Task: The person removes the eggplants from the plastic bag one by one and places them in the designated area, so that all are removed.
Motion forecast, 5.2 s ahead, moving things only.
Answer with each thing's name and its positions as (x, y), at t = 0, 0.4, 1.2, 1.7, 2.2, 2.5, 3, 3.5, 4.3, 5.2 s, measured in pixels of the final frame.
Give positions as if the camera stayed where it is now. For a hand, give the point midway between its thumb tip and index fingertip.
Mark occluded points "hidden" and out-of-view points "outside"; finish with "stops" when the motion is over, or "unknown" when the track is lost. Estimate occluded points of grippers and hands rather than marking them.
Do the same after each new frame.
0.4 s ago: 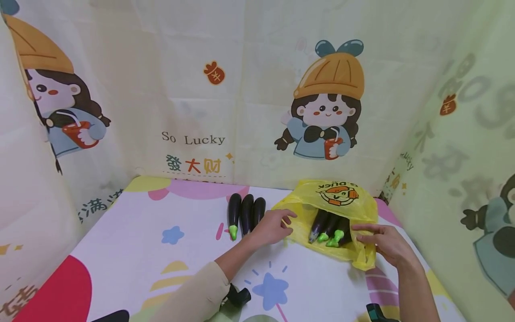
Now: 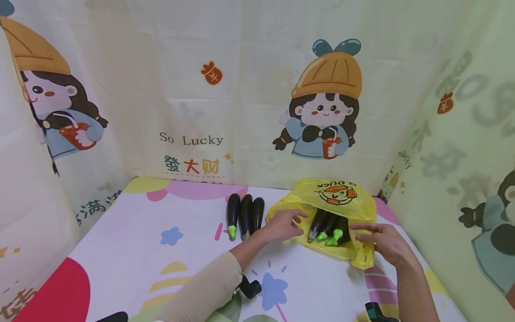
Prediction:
purple eggplant with grey stem: (317, 223) (317, 223) (319, 222) (319, 222) (317, 221) (314, 221) (311, 222) (310, 227) (304, 242) (277, 229)
left hand: (306, 227) (315, 226) (325, 227) (323, 228) (321, 226) (320, 227) (315, 229) (315, 237) (307, 256) (279, 243)

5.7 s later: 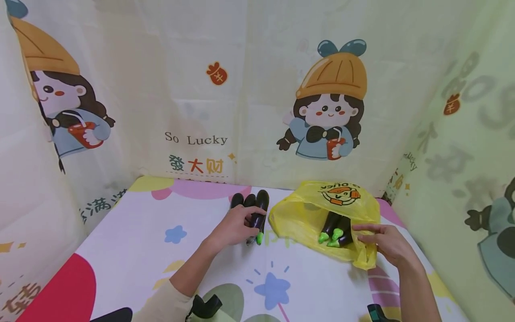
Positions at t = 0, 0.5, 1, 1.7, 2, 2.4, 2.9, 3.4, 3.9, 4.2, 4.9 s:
purple eggplant with grey stem: (259, 212) (237, 204) (224, 207) (224, 211) stops
left hand: (261, 225) (241, 214) (228, 214) (224, 213) (224, 213) (223, 211) (233, 208) (257, 216) (272, 221) (282, 226) (304, 229)

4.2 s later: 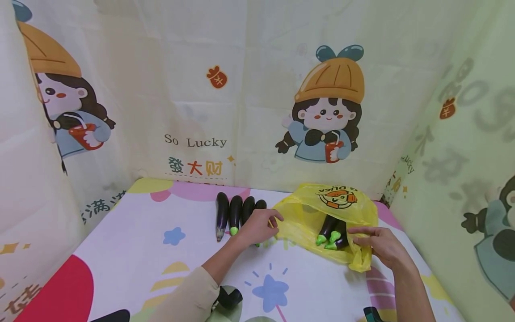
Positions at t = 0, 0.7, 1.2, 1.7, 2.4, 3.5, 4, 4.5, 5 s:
purple eggplant with green stem: (328, 226) (328, 226) (328, 226) (328, 226) (327, 228) (322, 227) (319, 227) (315, 230) (310, 233)
left hand: (280, 228) (302, 231) (312, 234) (323, 232) (335, 235) (326, 234) (323, 234) (320, 240) (315, 248)

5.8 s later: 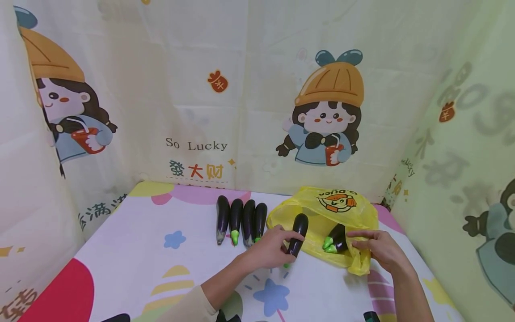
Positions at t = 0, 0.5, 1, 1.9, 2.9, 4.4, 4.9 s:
purple eggplant with green stem: (297, 237) (284, 231) (270, 219) (237, 208) (211, 211) stops
left hand: (301, 255) (287, 249) (271, 235) (238, 222) (213, 220) stops

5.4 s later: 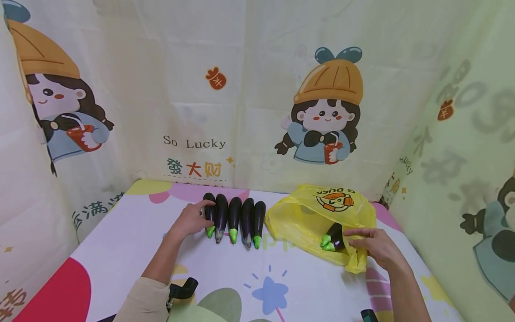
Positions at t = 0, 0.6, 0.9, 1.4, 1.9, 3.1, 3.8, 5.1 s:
purple eggplant with green stem: (334, 231) (334, 231) (334, 231) (334, 231) (334, 231) (334, 230) (330, 228) (314, 227)
left hand: (211, 215) (236, 217) (254, 226) (296, 238) (319, 238) (341, 236) (334, 234) (317, 238)

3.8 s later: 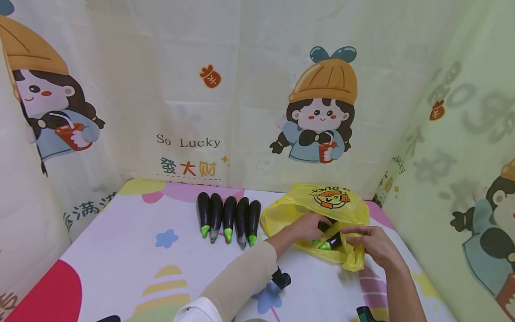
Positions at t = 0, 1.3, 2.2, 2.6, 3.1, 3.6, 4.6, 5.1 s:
purple eggplant with green stem: (324, 226) (309, 226) (297, 235) (286, 233) (270, 228) (248, 215) (204, 201) (192, 200)
left hand: (329, 233) (312, 237) (298, 250) (287, 250) (271, 243) (249, 229) (208, 211) (195, 208)

